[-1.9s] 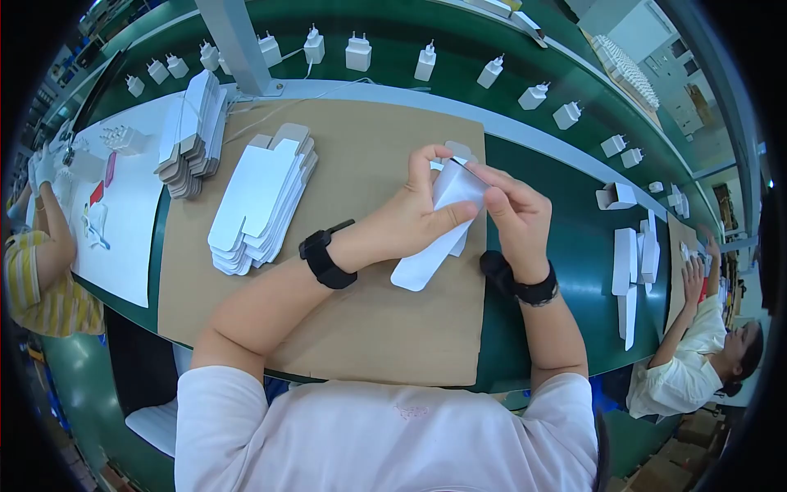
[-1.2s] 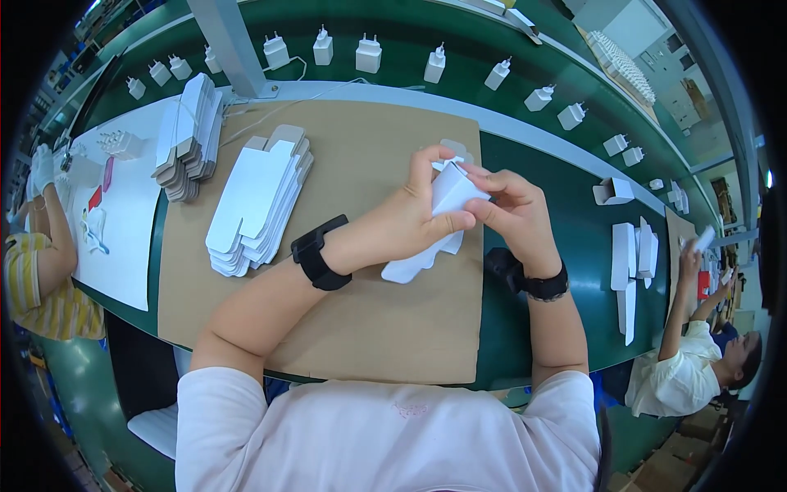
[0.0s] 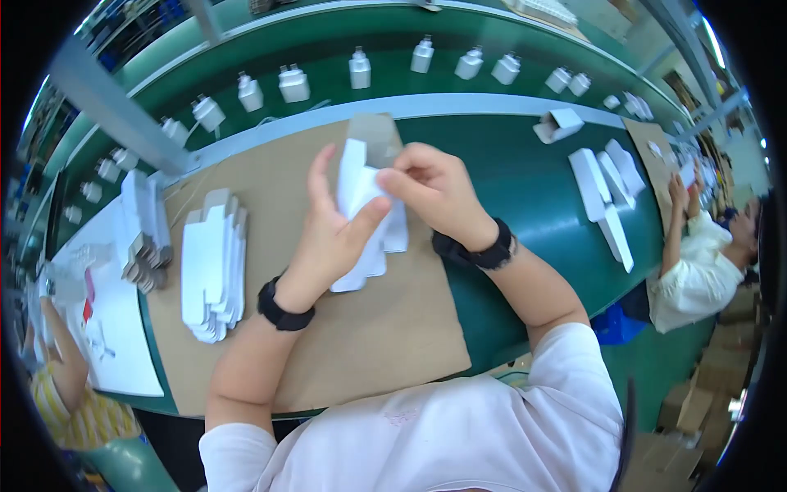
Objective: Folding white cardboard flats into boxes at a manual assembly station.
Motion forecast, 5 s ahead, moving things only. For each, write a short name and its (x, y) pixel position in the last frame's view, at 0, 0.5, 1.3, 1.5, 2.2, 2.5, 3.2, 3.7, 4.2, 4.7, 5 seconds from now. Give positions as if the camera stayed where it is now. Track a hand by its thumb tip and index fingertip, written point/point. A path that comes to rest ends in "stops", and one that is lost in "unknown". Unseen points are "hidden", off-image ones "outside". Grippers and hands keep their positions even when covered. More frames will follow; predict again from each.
white cardboard box: (363, 203) (357, 229) (353, 230) (454, 157) hidden hidden hidden hidden hidden hidden hidden
white cardboard box: (393, 234) (393, 234) (393, 234) (393, 234) (370, 213) (363, 210) (362, 238) (361, 231) (416, 169) hidden hidden
white cardboard box: hidden hidden hidden hidden hidden (381, 229) (381, 229) (381, 229) (381, 229) (373, 212) (376, 216)
left hand: (385, 203)/(335, 153) (372, 190)/(352, 159) (383, 208)/(344, 162) (381, 221)/(324, 155) (375, 218)/(368, 178) (372, 214)/(360, 176) (356, 199)/(340, 167) (389, 230)/(345, 158) (369, 205)/(315, 157) (374, 230)/(352, 201) (379, 232)/(363, 192)
right hand: (382, 184)/(391, 180) (396, 170)/(381, 152) (385, 202)/(372, 179) (484, 115)/(483, 99) (385, 179)/(383, 146) (373, 194)/(375, 167) (372, 178)/(363, 165) (392, 173)/(371, 157) (447, 143)/(439, 120) (396, 189)/(397, 149) (392, 168)/(397, 136)

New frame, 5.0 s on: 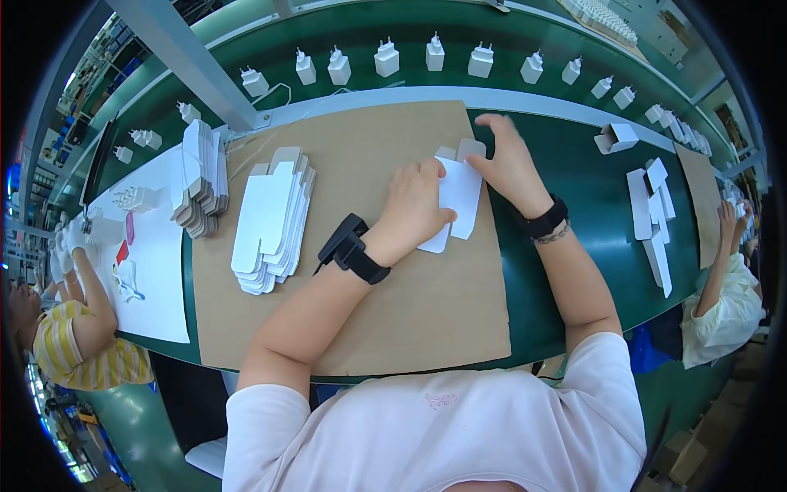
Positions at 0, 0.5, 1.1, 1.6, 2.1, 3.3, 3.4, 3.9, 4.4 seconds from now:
white cardboard box: (453, 196) (464, 177) (459, 164) (437, 198) (435, 200) (437, 195) (465, 191) hidden hidden
stack of white cardboard flats: (272, 221) (272, 221) (272, 221) (272, 221) (272, 221) (272, 221) (272, 221) (284, 226) (381, 221)
left hand: (449, 214)/(440, 173) (458, 190)/(461, 172) (480, 195)/(436, 133) (465, 176)/(446, 128) (459, 166)/(433, 137) (472, 191)/(430, 127) (454, 189)/(409, 118) (305, 212)/(263, 183) (401, 202)/(343, 156)
right hand: (470, 155)/(477, 125) (502, 126)/(514, 106) (464, 163)/(465, 148) (477, 148)/(470, 133) (473, 160)/(463, 145) (483, 166)/(467, 147) (503, 165)/(489, 148) (552, 154)/(555, 137) (436, 213)/(428, 180)

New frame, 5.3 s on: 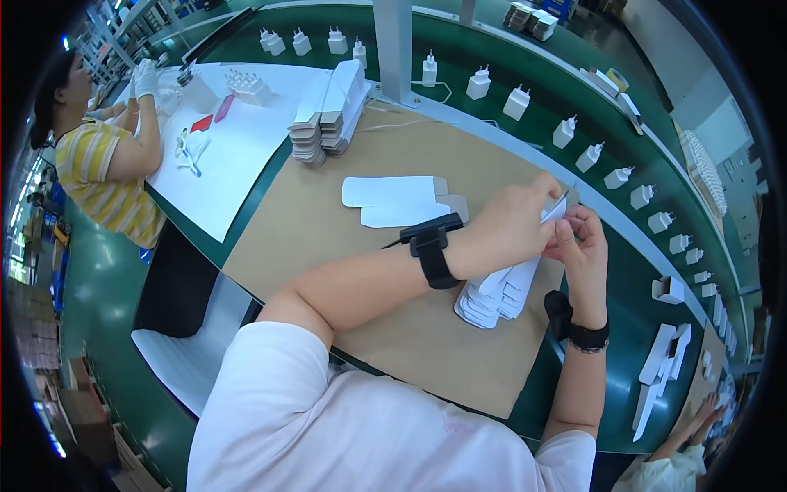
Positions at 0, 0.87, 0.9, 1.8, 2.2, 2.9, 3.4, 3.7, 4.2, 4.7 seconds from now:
white cardboard box: (556, 212) (563, 220) (552, 238) (625, 245) (569, 237) (557, 233) (680, 309) stops
white cardboard box: hidden hidden hidden hidden hidden hidden (551, 210) (590, 229) (581, 200) (577, 215)
left hand: (556, 223)/(549, 189) (559, 271)/(562, 214) (562, 264)/(560, 209) (558, 205)/(545, 150) (553, 212)/(542, 176) (551, 246)/(545, 181) (505, 225)/(488, 203) (535, 249)/(522, 238) (540, 225)/(547, 190) (547, 247)/(559, 182)
right hand: (565, 218)/(560, 212) (567, 211)/(576, 203) (563, 215)/(570, 208) (567, 200)/(575, 180) (574, 218)/(579, 198) (575, 236)/(569, 213) (628, 257)/(641, 240) (580, 210)/(608, 187) (567, 207)/(591, 175) (546, 228)/(561, 214)

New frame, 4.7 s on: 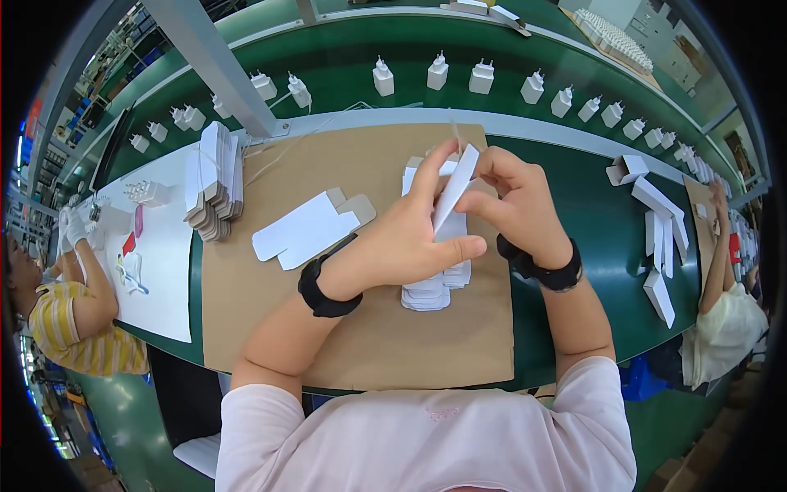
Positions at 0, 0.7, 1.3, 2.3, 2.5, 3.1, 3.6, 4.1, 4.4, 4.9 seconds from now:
white cardboard box: (454, 191) (434, 222) (435, 218) (645, 191) stops
white cardboard box: hidden hidden hidden (462, 183) (454, 216) (455, 225) (453, 219) (580, 221) (638, 223) (638, 223)
white cardboard box: hidden hidden hidden hidden hidden hidden hidden (430, 207) (449, 190) (455, 162)
left hand: (467, 218)/(448, 143) (467, 201)/(432, 143) (468, 218)/(425, 149) (474, 216)/(443, 182) (470, 199)/(443, 154) (477, 226)/(442, 161) (480, 221)/(442, 160) (434, 224)/(407, 161) (438, 233)/(425, 155) (469, 212)/(426, 129)
right hand: (457, 198)/(469, 174) (482, 184)/(466, 155) (491, 188)/(481, 163) (479, 199)/(484, 189) (480, 181)/(475, 167) (502, 181)/(474, 164) (494, 198)/(472, 177) (616, 152)/(622, 140) (462, 194)/(460, 158) (469, 178)/(480, 160)

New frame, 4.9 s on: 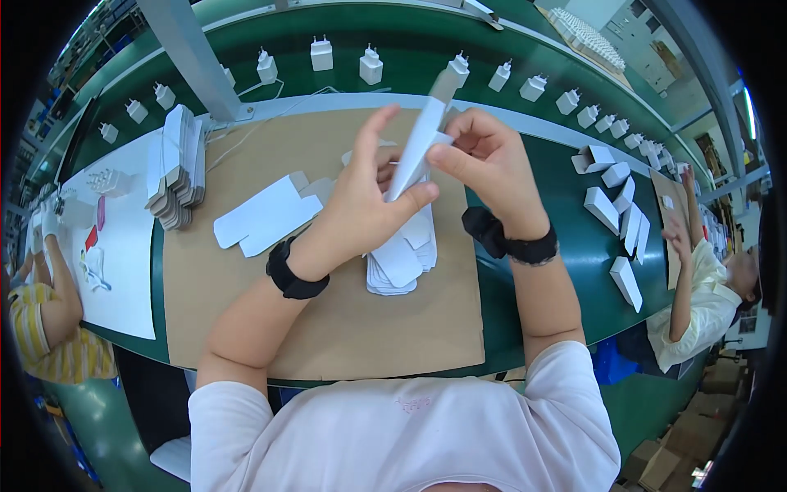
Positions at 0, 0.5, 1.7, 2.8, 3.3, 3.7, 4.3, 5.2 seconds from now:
white cardboard box: (418, 145) (414, 184) (406, 194) (626, 209) (626, 209) (626, 209) (626, 209) hidden
white cardboard box: hidden hidden hidden (415, 157) (405, 161) (393, 197) (405, 194) hidden
left hand: (431, 190)/(391, 110) (430, 179)/(412, 122) (424, 176)/(387, 123) (414, 164)/(408, 148) (430, 182)/(384, 106) (414, 161)/(397, 131) (438, 201)/(391, 124) (390, 199)/(372, 121)
right hand: (432, 156)/(443, 140) (455, 129)/(437, 146) (441, 165)/(435, 134) (435, 144)/(446, 103) (426, 171)/(437, 150) (418, 159)/(411, 141) (448, 151)/(435, 133) (455, 185)/(460, 136)

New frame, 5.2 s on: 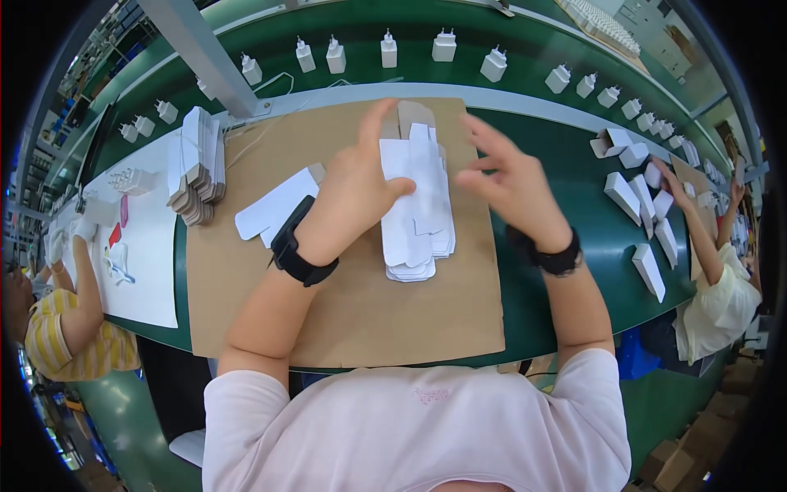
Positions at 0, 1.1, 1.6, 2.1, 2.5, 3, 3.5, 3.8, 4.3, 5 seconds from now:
white cardboard box: (409, 184) (427, 156) (422, 170) (397, 174) (402, 187) (401, 183) hidden hidden hidden hidden
white cardboard box: hidden hidden hidden hidden hidden hidden (401, 193) (397, 181) (408, 151) (407, 186)
left hand: (406, 185)/(384, 108) (443, 177)/(410, 102) (440, 180)/(405, 112) (434, 166)/(397, 103) (436, 173)/(392, 120) (431, 191)/(387, 120) (396, 185)/(370, 143) (393, 164)/(381, 126) (437, 163)/(397, 96) (439, 181)/(398, 109)
right hand: (470, 169)/(473, 120) (436, 150)/(450, 139) (422, 171)/(429, 155) (433, 141)/(423, 109) (435, 132)/(423, 117) (436, 150)/(417, 136) (561, 133)/(564, 119) (425, 158)/(427, 121) (436, 145)/(442, 129) (445, 139)/(429, 121)

